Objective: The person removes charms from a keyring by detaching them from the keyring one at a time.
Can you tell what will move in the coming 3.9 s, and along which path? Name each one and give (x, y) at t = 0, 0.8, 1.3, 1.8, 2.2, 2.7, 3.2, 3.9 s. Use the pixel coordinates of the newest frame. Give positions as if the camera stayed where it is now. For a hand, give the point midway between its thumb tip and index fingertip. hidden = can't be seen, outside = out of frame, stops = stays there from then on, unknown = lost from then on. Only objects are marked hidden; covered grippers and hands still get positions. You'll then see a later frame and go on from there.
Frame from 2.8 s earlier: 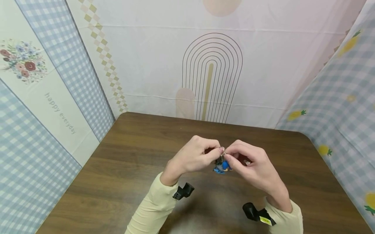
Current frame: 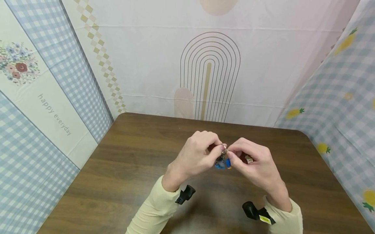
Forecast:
metal keyring with green charm: (223, 153) (225, 152) (225, 153) (229, 152) (229, 152) (226, 156) (225, 156) (230, 149)
small bright blue figure charm: (228, 163) (230, 163) (230, 164) (234, 162) (235, 163) (231, 168) (231, 167) (235, 159)
right hand: (229, 155) (231, 154) (231, 155) (234, 154) (235, 154) (231, 160) (230, 159) (235, 151)

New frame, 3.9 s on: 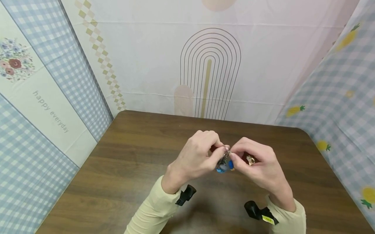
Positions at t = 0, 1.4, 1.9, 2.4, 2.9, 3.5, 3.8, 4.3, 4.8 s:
metal keyring with green charm: (226, 153) (223, 149) (223, 150) (223, 150) (223, 150) (224, 145) (225, 143) (224, 145) (222, 147)
small bright blue figure charm: (231, 165) (230, 162) (238, 158) (238, 156) (239, 160) (235, 157) (236, 156) (233, 162) (233, 162)
grey and blue shark charm: (221, 168) (220, 158) (222, 163) (221, 162) (221, 162) (223, 156) (224, 155) (222, 157) (221, 158)
left hand: (223, 149) (220, 147) (223, 146) (223, 147) (223, 147) (225, 141) (226, 140) (223, 141) (223, 143)
right hand: (231, 157) (231, 157) (241, 152) (242, 152) (241, 158) (237, 154) (238, 152) (240, 152) (239, 147)

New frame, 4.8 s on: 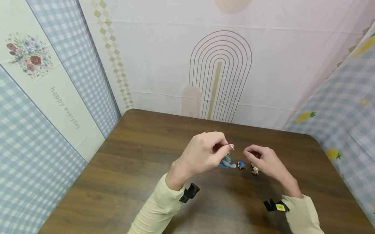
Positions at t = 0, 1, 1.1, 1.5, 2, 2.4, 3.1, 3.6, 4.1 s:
metal keyring with green charm: (229, 153) (225, 160) (225, 160) (226, 157) (226, 157) (225, 158) (228, 158) (228, 161) (225, 165)
grey and blue shark charm: (227, 164) (222, 172) (222, 171) (221, 169) (221, 168) (228, 170) hidden hidden hidden
left hand: (230, 149) (225, 157) (225, 156) (226, 154) (226, 153) (227, 152) (230, 152) (230, 154) (226, 159)
right hand: (245, 154) (236, 163) (233, 165) (228, 164) (228, 163) (232, 163) (233, 162) (233, 164) (229, 168)

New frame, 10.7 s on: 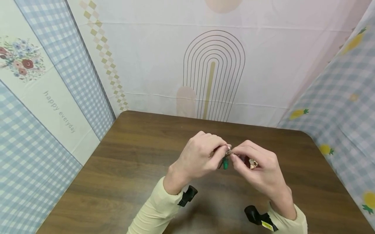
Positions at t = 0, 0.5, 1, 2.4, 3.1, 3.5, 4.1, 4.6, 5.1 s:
metal keyring with green charm: (227, 157) (226, 156) (229, 154) (232, 152) (233, 151) (231, 151) (229, 149) (227, 152) (227, 153)
right hand: (234, 156) (234, 156) (237, 154) (240, 153) (240, 151) (239, 151) (237, 154) (245, 160) (249, 162)

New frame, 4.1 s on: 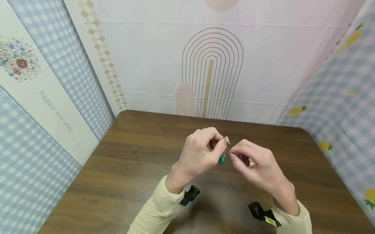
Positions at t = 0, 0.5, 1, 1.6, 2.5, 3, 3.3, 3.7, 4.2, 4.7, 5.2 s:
metal keyring with green charm: (224, 150) (223, 154) (222, 154) (221, 153) (215, 158) (216, 159) (216, 158) (217, 158) (216, 159) (217, 159) (219, 156)
left hand: (224, 143) (223, 146) (222, 147) (221, 146) (215, 151) (217, 152) (216, 151) (216, 150) (216, 151) (214, 152) (215, 149)
right hand: (233, 156) (243, 162) (248, 164) (243, 170) (238, 178) (240, 173) (238, 170) (236, 166) (232, 166) (227, 162) (222, 159)

